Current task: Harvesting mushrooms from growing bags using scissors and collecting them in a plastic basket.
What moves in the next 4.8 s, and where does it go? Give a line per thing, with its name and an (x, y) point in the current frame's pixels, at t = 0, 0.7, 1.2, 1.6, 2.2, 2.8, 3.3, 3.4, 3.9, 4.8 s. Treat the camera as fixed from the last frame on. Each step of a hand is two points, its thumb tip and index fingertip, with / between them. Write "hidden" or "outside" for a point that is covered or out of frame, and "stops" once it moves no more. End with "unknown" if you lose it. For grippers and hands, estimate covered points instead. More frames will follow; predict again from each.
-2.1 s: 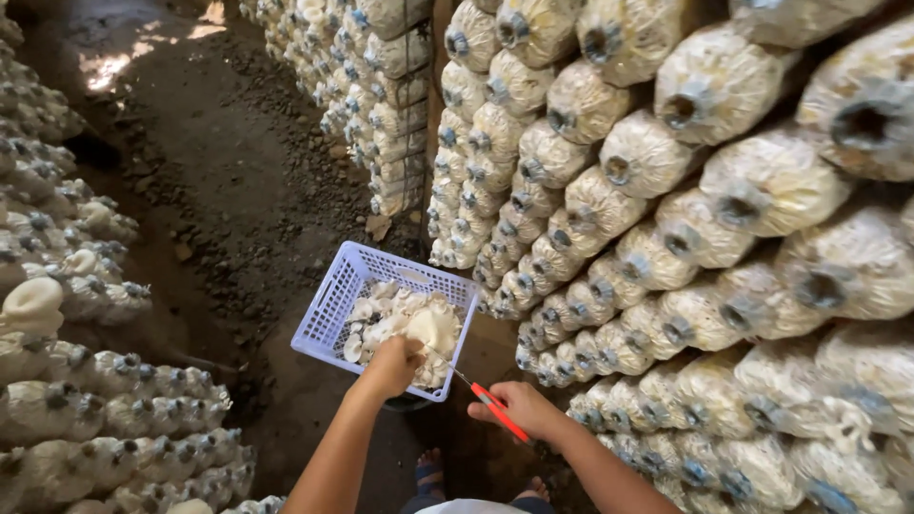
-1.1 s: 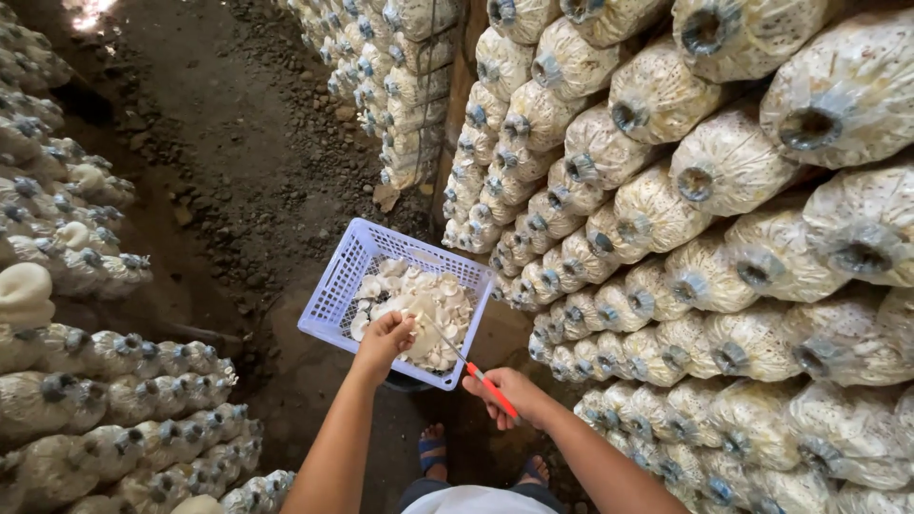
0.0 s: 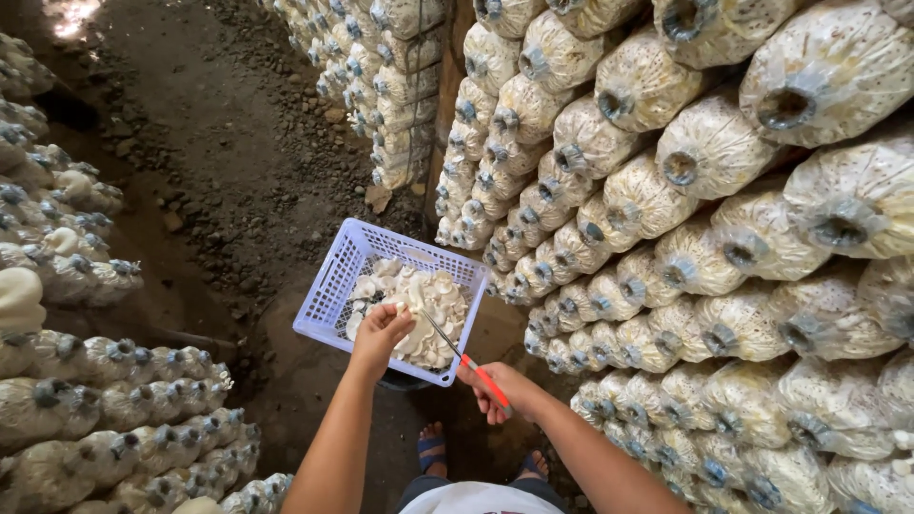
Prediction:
red-handled scissors: (468, 363) (465, 354) (461, 359) (454, 355) (460, 342) (497, 373) (514, 390) (518, 389) (617, 367) hidden
white oyster mushroom cluster: (403, 306) (409, 304) (415, 287) (408, 297) (419, 291) (365, 396) hidden hidden hidden hidden
left hand: (410, 314)/(402, 316) (416, 313)/(414, 304) (399, 297)/(396, 294) (400, 300)/(399, 298) (412, 293)/(411, 293) (364, 387)/(363, 390) (363, 410)/(367, 400) (366, 403)/(368, 406) (446, 314)/(451, 304) unknown
right hand: (453, 368)/(480, 396) (450, 363)/(478, 384) (450, 362)/(466, 397) (441, 355)/(457, 392) (444, 344)/(465, 375) (485, 376)/(502, 410) (503, 391)/(518, 430) (508, 393)/(521, 430) (615, 386)/(597, 413) unknown

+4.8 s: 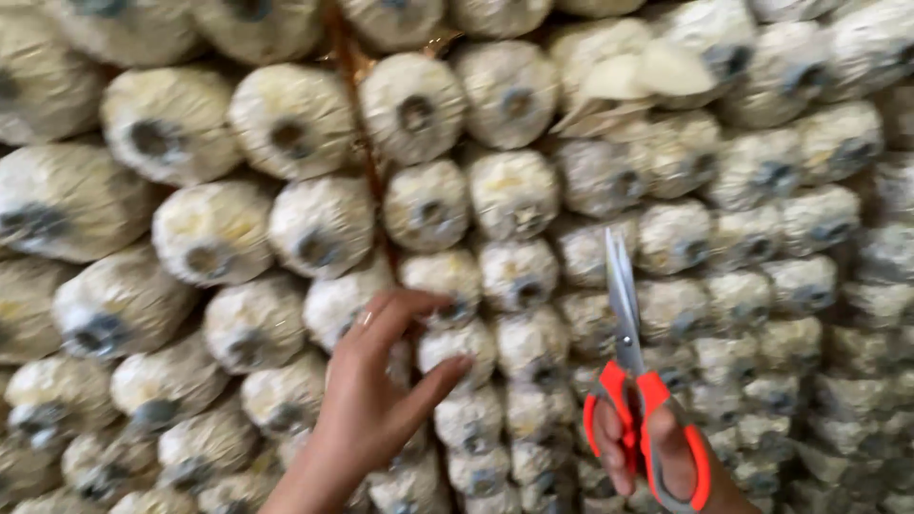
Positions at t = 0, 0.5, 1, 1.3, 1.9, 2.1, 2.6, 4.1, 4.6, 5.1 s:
red-handled scissors: (633, 374) (741, 245) (733, 217) (711, 215) (758, 134) (752, 116) (741, 115) hidden hidden outside
broad-capped oyster mushroom cluster: (638, 83) (638, 83) (594, 89) (594, 70) (593, 52) (597, 48) (600, 45) hidden hidden outside
left hand: (466, 356)/(450, 307) (620, 44)/(624, 37) (632, 120)/(578, 101) (620, 96)/(583, 66) (626, 86)/(596, 51) (634, 77)/(610, 53) (635, 74)/(612, 60) unknown
right hand: (668, 427)/(614, 436) (768, 269)/(709, 301) (711, 239)/(715, 277) (708, 273)/(728, 267) (857, 136)/(870, 161) (889, 131)/(878, 154) (896, 120)/(881, 179) unknown

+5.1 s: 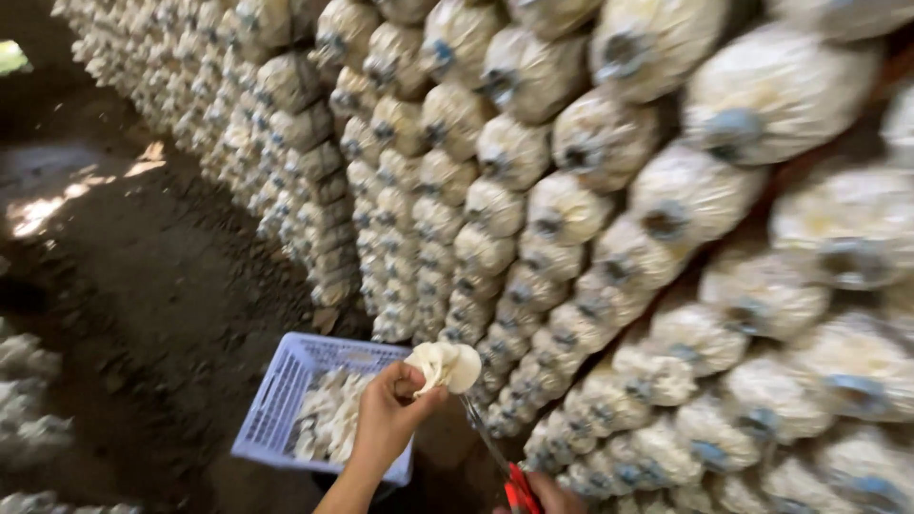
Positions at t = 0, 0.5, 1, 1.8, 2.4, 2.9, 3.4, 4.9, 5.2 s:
red-handled scissors: (511, 468) (447, 432) (523, 471) outside (430, 457) (396, 433) (388, 425) (384, 421) (385, 416)
broad-capped oyster mushroom cluster: (444, 367) (398, 370) (510, 481) (444, 427) (396, 419) (343, 408) (330, 403) stops
left hand: (445, 388)/(420, 390) (400, 390)/(385, 395) (483, 497)/(482, 496) (446, 434)/(435, 435) (395, 425)/(389, 426) (358, 416)/(350, 413) (347, 417)/(338, 411) (347, 411)/(343, 403) (342, 407)/(337, 400)
right hand: (517, 477)/(517, 480) (436, 464)/(469, 463) (525, 464)/(487, 490) outside (421, 478)/(450, 483) (395, 454)/(417, 454) (383, 453)/(412, 445) (385, 445)/(407, 444) (385, 439)/(410, 438)

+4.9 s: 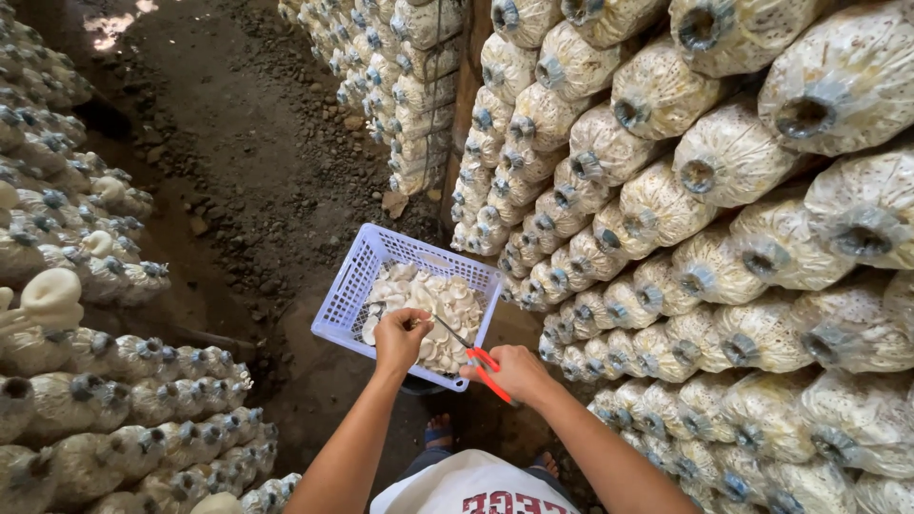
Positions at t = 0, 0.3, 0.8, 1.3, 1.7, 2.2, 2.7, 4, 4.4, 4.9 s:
broad-capped oyster mushroom cluster: (420, 314) (417, 311) (418, 311) (419, 309) (415, 306) (415, 296) (418, 296) (415, 296) (419, 292) (431, 286)
left hand: (432, 329)/(429, 320) (427, 324)/(422, 315) (427, 326)/(422, 317) (428, 324)/(424, 315) (424, 319)/(417, 310) (426, 320)/(418, 309) (424, 321)/(419, 311) (418, 317)/(412, 307) (415, 306)/(406, 299) (416, 297)/(408, 296)
right hand: (472, 378)/(492, 380) (473, 373)/(498, 377) (469, 385)/(496, 385) (470, 379)/(497, 383) (466, 383)/(494, 389) (473, 378)/(489, 385) (467, 378)/(493, 380) (459, 357)/(490, 372) (460, 368)/(484, 385) (459, 352)/(481, 380)

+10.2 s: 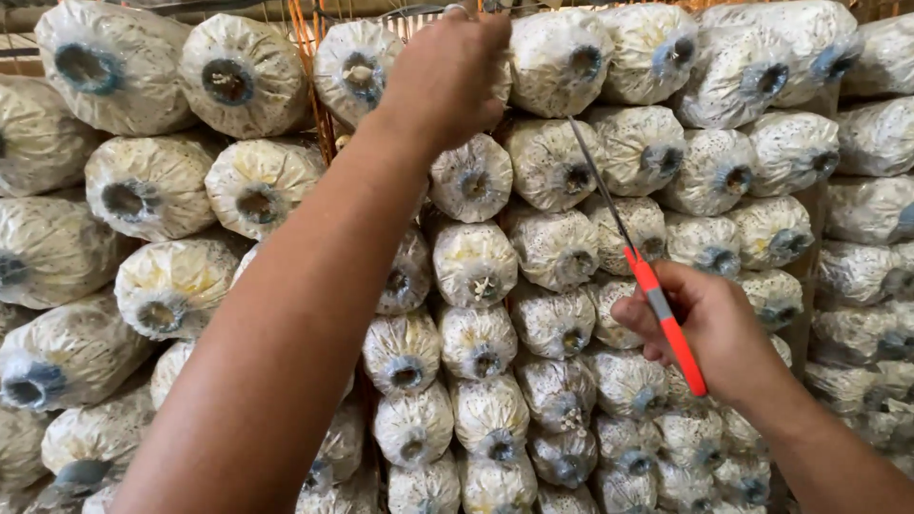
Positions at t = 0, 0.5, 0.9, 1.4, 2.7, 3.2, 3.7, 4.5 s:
red-handled scissors: (636, 261) (585, 176) (544, 132) (531, 139) (538, 107) (623, 184) outside outside
small-capped oyster mushroom cluster: (500, 60) (461, 49) (466, 53) (488, 72) (494, 75) (462, 334) outside outside
left hand: (484, 85)/(499, 57) (464, 83)/(465, 62) (462, 77)/(457, 64) (468, 85)/(483, 89) (484, 96)/(488, 87) (453, 176)/(476, 154) outside outside
right hand: (622, 310)/(623, 305) (590, 212)/(636, 221) (593, 150)/(636, 175) (595, 146)/(623, 194) (644, 106)/(632, 151) (624, 209)/(677, 210) outside outside

